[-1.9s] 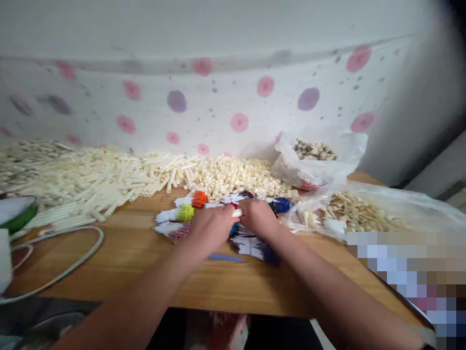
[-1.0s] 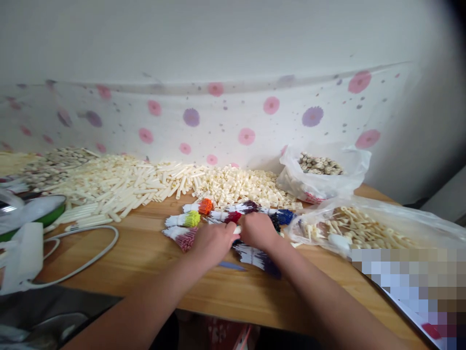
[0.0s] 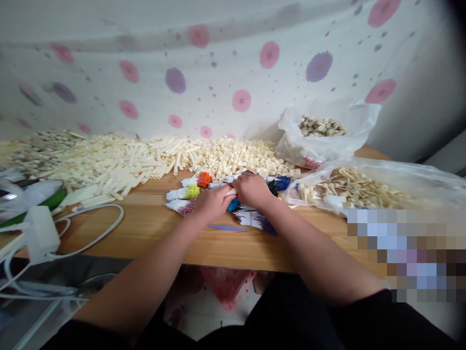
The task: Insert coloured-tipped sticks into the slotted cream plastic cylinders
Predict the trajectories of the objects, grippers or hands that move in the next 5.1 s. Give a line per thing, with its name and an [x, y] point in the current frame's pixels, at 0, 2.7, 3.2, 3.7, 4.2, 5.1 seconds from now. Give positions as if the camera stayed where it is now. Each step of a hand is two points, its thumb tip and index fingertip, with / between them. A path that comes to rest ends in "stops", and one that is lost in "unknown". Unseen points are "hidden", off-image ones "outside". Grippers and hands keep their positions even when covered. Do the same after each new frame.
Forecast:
slotted cream plastic cylinder: [230, 193] [229, 183] [237, 191] [233, 191] [236, 195] [238, 191]
left hand: [232, 195]/[230, 193] [226, 187]/[226, 189] [237, 196]/[237, 196] [231, 196]/[233, 196] [237, 197]/[242, 198] [234, 197]/[235, 195]

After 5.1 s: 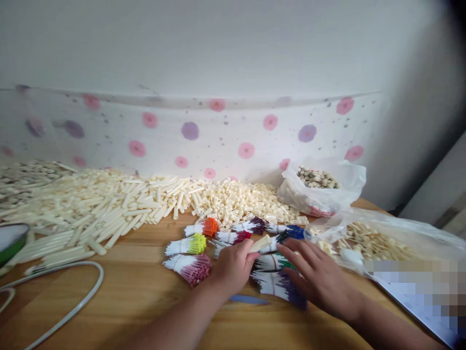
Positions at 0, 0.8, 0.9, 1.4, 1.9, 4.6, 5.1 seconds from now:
slotted cream plastic cylinder: [258, 245] [264, 247] [264, 248] [260, 259] [259, 260] hidden hidden
left hand: [255, 253]/[254, 249] [259, 256]/[258, 254] [260, 258]/[258, 255] [263, 262]/[264, 263] [259, 264]/[253, 265] unknown
right hand: [290, 274]/[278, 254] [334, 319]/[325, 302] [330, 313]/[323, 298] [262, 248]/[266, 254] [265, 254]/[266, 257] unknown

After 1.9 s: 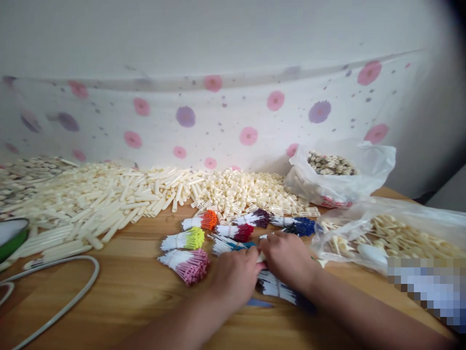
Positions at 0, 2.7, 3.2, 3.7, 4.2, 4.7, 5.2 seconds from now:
slotted cream plastic cylinder: [261, 257] hidden hidden outside [197, 213] stops

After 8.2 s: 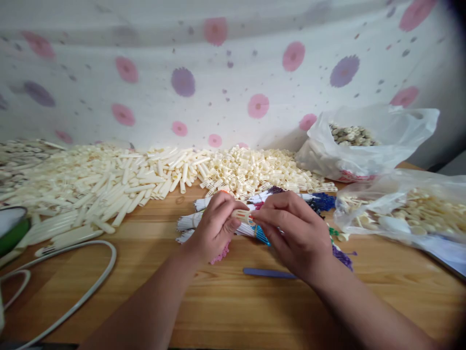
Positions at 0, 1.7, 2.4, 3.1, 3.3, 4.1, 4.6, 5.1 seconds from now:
slotted cream plastic cylinder: [239, 214] [190, 188] [189, 188] [222, 203] [225, 205] [220, 210] [226, 220] [236, 210]
yellow-tipped stick: hidden hidden hidden [239, 200] [241, 205] [279, 201] [239, 221] [243, 212]
left hand: [242, 223]/[250, 209] [204, 188]/[201, 192] [204, 189]/[201, 194] [236, 212]/[231, 219] [238, 211]/[234, 219] [238, 212]/[235, 214] [242, 218]/[237, 224] [237, 214]/[243, 205]
right hand: [261, 221]/[253, 218] [212, 215]/[213, 216] [210, 217]/[209, 217] [246, 203]/[242, 196] [245, 203]/[242, 199] [288, 209]/[287, 203] [251, 233]/[236, 228] [252, 211]/[248, 215]

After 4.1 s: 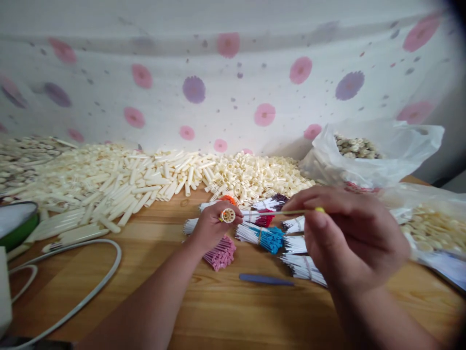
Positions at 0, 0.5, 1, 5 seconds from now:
slotted cream plastic cylinder: [227, 216] [233, 226] [243, 217] [229, 227]
yellow-tipped stick: [291, 212] [251, 229] [252, 219] hidden
left hand: [246, 219]/[242, 220] [249, 225]/[243, 231] [245, 221]/[249, 212] unknown
right hand: [300, 220]/[300, 215] [262, 241]/[249, 235] [260, 219]/[256, 223] [251, 224]/[247, 212]

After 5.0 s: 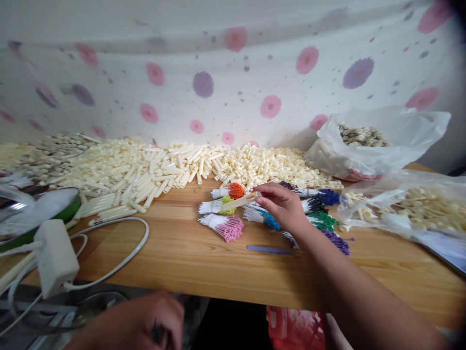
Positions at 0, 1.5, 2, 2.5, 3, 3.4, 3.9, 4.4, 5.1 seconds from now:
slotted cream plastic cylinder: [237, 202] [230, 193] [230, 197] [223, 203] [232, 208] [236, 211] [241, 202] stops
pink-tipped stick: hidden hidden [245, 199] [252, 201] [263, 205] [250, 208] [249, 201] [249, 196] [249, 191]
right hand: [256, 200]/[252, 191] [256, 205]/[258, 210] [253, 201]/[248, 193] unknown

